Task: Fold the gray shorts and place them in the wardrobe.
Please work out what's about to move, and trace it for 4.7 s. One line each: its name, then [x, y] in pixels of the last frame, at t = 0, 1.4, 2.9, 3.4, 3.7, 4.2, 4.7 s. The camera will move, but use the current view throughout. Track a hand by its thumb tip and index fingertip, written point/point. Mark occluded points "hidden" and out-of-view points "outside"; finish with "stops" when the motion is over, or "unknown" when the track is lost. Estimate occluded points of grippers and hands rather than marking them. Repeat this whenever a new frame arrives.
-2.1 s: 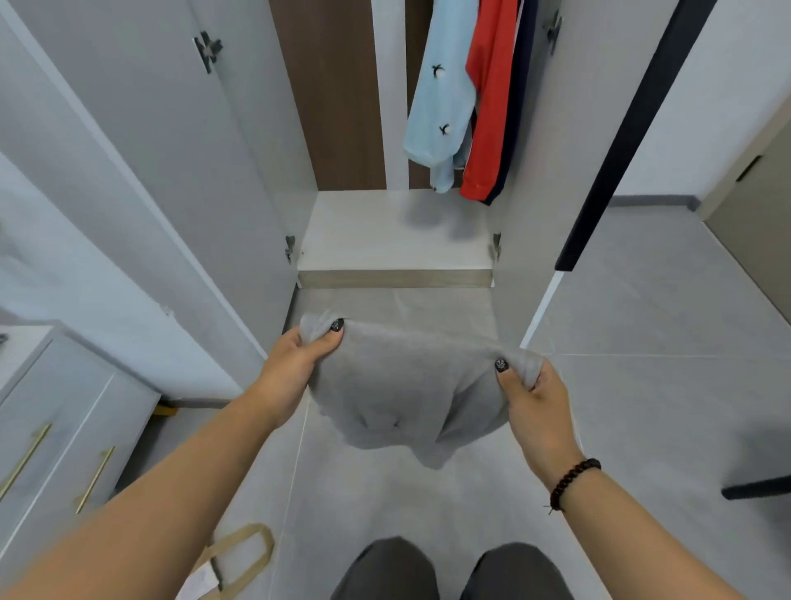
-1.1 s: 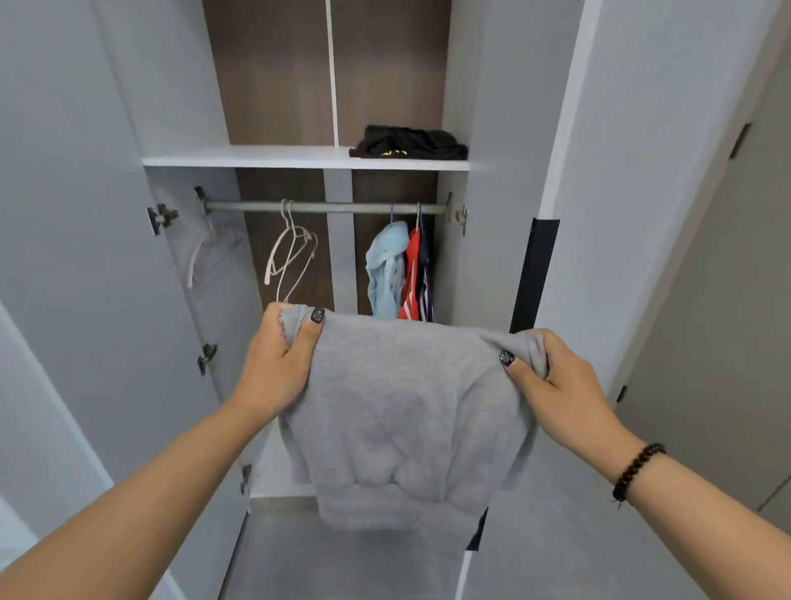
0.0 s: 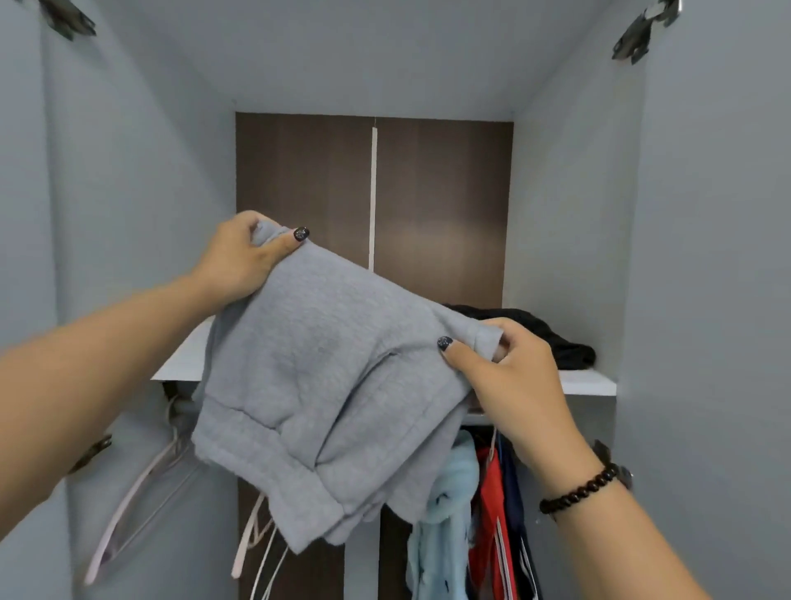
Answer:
gray shorts: [340, 377] [486, 331] [475, 328] [475, 328] [475, 328] hidden hidden
left hand: [303, 233]/[285, 241] [432, 316]/[430, 320] [445, 361]/[429, 325] [579, 594]/[558, 492] unknown
right hand: [445, 342]/[457, 339] [535, 327]/[537, 330] [483, 386]/[518, 360] outside unknown

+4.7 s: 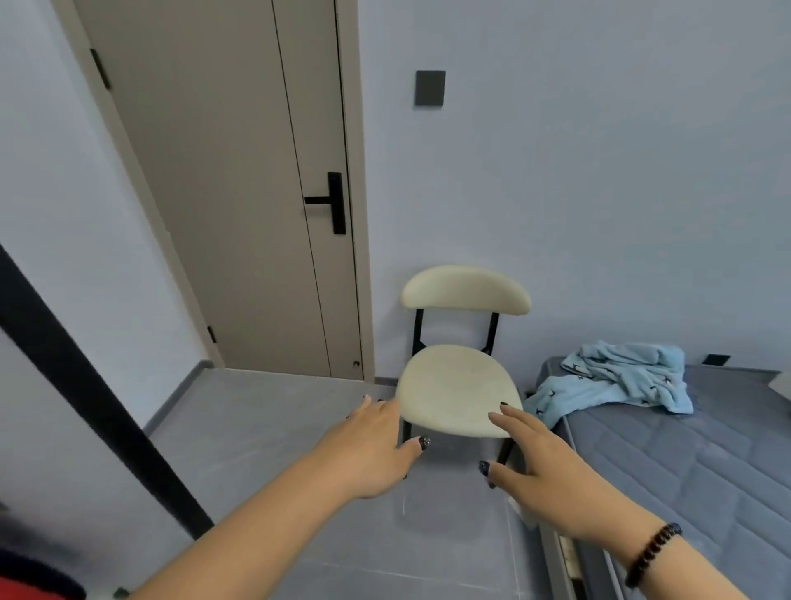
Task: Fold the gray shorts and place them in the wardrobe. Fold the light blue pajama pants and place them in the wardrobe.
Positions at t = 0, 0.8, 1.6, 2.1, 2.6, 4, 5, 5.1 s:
light blue pajama pants: [618, 377] [618, 377] [623, 367] [626, 378] [607, 320] [322, 472] [287, 569] outside
left hand: [423, 433]/[402, 398] [519, 320]/[504, 310] [569, 316]/[558, 315] [563, 327]/[552, 327] [552, 306]/[533, 295] outside/[140, 593] outside outside
right hand: [481, 461]/[486, 405] [567, 340]/[571, 325] [604, 360]/[604, 358] [605, 378]/[607, 373] [565, 290]/[563, 285] [288, 293]/[292, 309] [249, 584]/[177, 595] outside

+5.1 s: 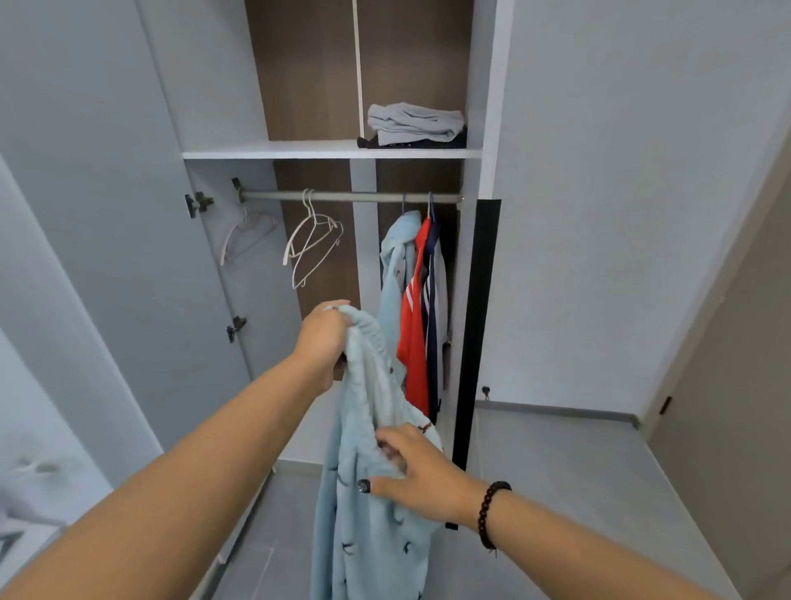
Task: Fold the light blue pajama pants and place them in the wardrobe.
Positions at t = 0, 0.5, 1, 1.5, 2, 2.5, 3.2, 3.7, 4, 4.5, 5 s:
light blue pajama pants: [373, 507] [247, 519] [233, 546] [288, 494] [333, 491] [319, 494] [274, 466] [290, 456] [310, 459] [287, 459] [225, 465]
left hand: [346, 322]/[356, 308] [169, 357]/[165, 361] [169, 454]/[133, 429] [185, 381]/[182, 378] [247, 407]/[237, 403] [229, 408]/[227, 419] [203, 347]/[192, 352] [227, 339]/[188, 351] [291, 331]/[271, 342] [291, 334]/[291, 317] [226, 379]/[233, 331]
right hand: [362, 480]/[364, 454] [318, 430]/[362, 450] [428, 450]/[418, 435] [460, 354]/[461, 349] [432, 405]/[470, 397] [476, 377]/[487, 397] [399, 415]/[420, 415] [412, 331]/[421, 331] [374, 346]/[375, 336] [307, 359]/[309, 326] [213, 343]/[224, 350]

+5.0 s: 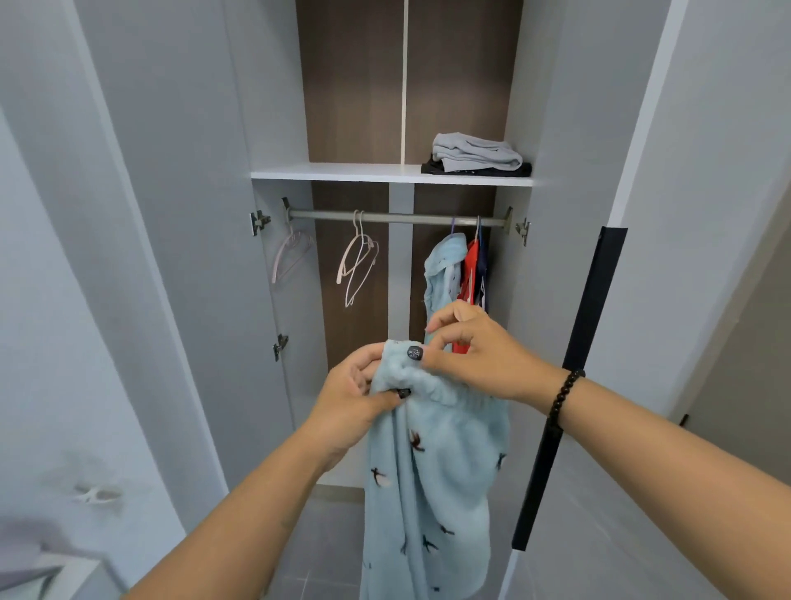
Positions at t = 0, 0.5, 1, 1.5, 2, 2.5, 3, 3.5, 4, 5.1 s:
light blue pajama pants: [433, 482] [327, 543] outside outside outside outside outside hidden outside outside
left hand: [404, 397]/[406, 351] [284, 437]/[296, 404] [237, 492]/[237, 474] [209, 544]/[213, 495] outside outside unknown
right hand: [411, 362]/[422, 369] [391, 450]/[420, 435] [381, 420]/[370, 420] [323, 433]/[313, 419] [188, 579]/outside outside outside unknown

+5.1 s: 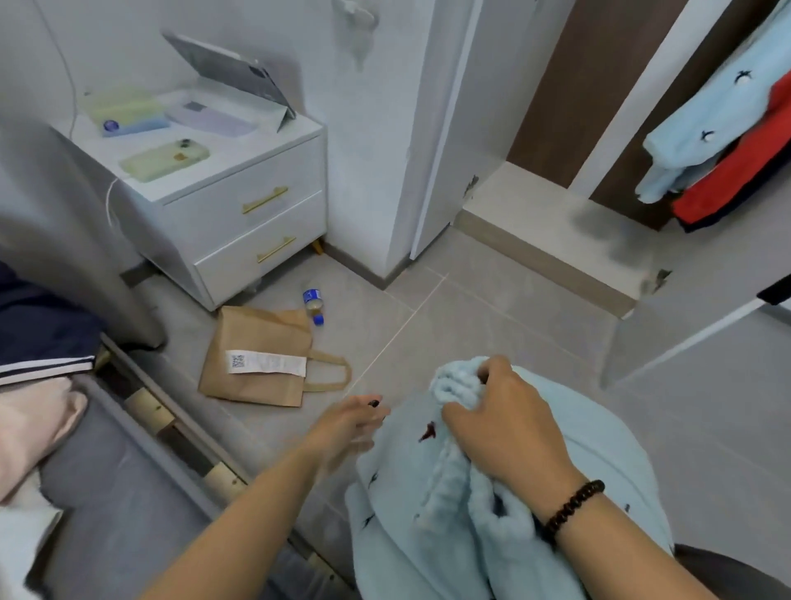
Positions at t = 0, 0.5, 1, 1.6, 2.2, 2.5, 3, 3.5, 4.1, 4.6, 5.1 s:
light blue pajama pants: [476, 507] [488, 483] [488, 464] outside outside outside outside outside outside outside [760, 528]
left hand: [387, 414]/[383, 401] [394, 443]/[398, 477] [398, 364]/[395, 363] outside outside [707, 568]/[719, 565] [733, 482]/[788, 526] outside/[729, 530] outside/[773, 588] outside outside/[696, 433]
right hand: [452, 395]/[469, 378] [435, 374]/[450, 360] [468, 377]/[489, 367] outside outside outside/[774, 597] outside outside/[759, 579] outside/[784, 588] [778, 588]/[769, 522] outside

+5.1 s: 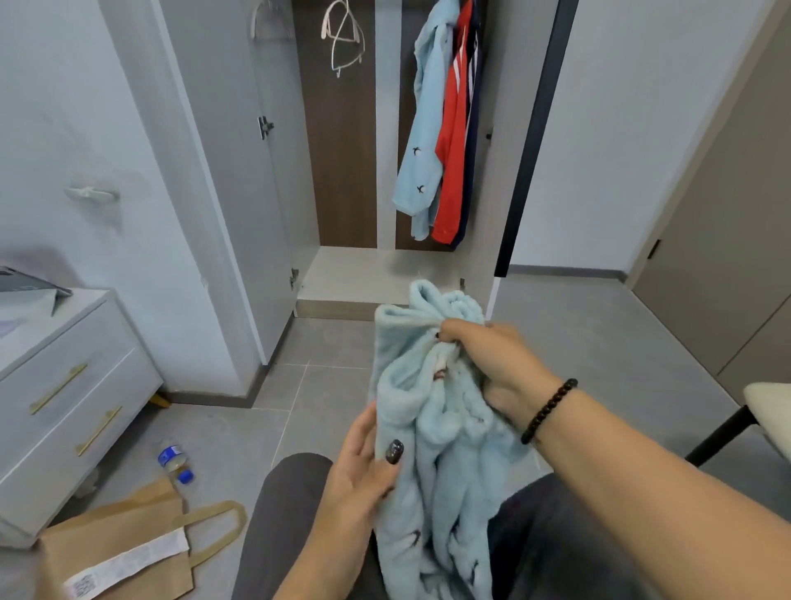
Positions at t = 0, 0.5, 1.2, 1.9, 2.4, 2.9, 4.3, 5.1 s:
light blue pajama pants: [439, 439] [334, 254] [482, 539] [438, 552] [404, 511] [333, 501] [455, 481] [443, 491]
left hand: [415, 459]/[397, 402] [325, 292]/[259, 215] outside/[584, 547] [349, 477]/[338, 504] unknown
right hand: [435, 344]/[435, 335] [376, 97]/[398, 88] [680, 490]/[691, 491] [405, 486]/[411, 441] [373, 474]/[391, 417] [344, 525]/[371, 447] [459, 372]/[451, 374] [363, 352]/[373, 361]

